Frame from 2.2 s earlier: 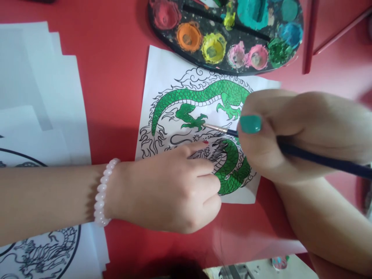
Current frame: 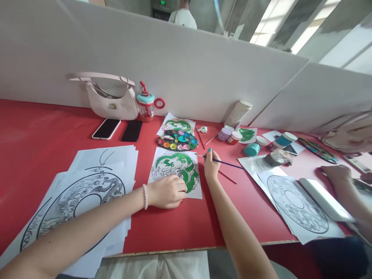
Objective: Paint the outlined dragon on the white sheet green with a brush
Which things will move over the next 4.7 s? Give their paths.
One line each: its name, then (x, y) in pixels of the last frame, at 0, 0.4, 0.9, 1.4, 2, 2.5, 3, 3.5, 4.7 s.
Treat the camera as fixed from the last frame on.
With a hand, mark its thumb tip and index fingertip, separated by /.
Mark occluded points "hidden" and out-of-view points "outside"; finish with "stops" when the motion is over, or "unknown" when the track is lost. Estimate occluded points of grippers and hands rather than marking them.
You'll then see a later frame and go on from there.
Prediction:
dark blue paintbrush: (220, 161) (218, 160) (206, 162) (218, 148) (215, 151) (210, 152) (204, 150) (204, 156) (196, 160)
left hand: (184, 203)/(184, 197) (201, 216)/(203, 210) (202, 220)/(203, 214) (202, 221)/(201, 216) (201, 218)/(201, 216) (201, 218)/(201, 217) (200, 218)/(200, 218) (200, 210)/(204, 215) (198, 203)/(189, 205)
right hand: (205, 149)/(205, 148) (203, 149)/(203, 147) (199, 148)/(199, 147) (203, 148)/(201, 151) (198, 151)/(198, 153) (195, 154)/(195, 155) (194, 155)/(195, 158) (190, 159)/(191, 165) (182, 159)/(185, 166)

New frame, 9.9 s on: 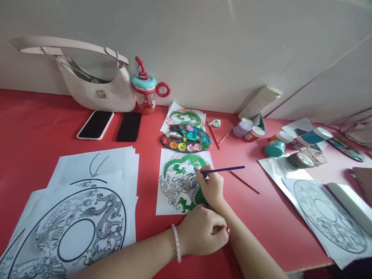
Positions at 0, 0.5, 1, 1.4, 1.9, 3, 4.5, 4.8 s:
dark blue paintbrush: (216, 170) (216, 168) (216, 169) (218, 168) (216, 168) (216, 168) (219, 167) (223, 167)

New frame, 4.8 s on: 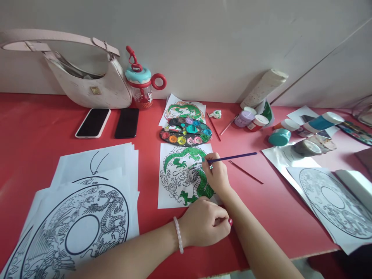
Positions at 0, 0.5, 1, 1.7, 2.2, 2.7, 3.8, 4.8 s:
dark blue paintbrush: (224, 159) (221, 160) (223, 160) (218, 162) (223, 162) (220, 161) (218, 161) (214, 159)
left hand: (226, 221)/(214, 228) (226, 221)/(215, 227) (227, 222)/(215, 228) (226, 221)/(215, 229) (226, 221)/(214, 227) (227, 221)/(215, 229) (223, 220)/(213, 226) (232, 225)/(224, 218)

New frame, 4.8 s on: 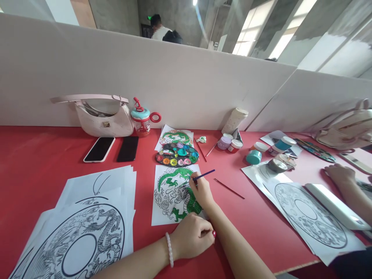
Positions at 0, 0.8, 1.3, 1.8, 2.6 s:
dark blue paintbrush: (200, 177) (201, 177) (204, 176) (215, 168) (209, 164)
left hand: (218, 238)/(212, 234) (219, 238)/(211, 237) (219, 236)/(206, 243) (217, 239)/(209, 239) (217, 238)/(209, 239)
right hand: (191, 179)/(191, 181) (191, 179)/(191, 182) (193, 178)/(194, 180) (200, 162)/(200, 160) (196, 161)/(198, 157)

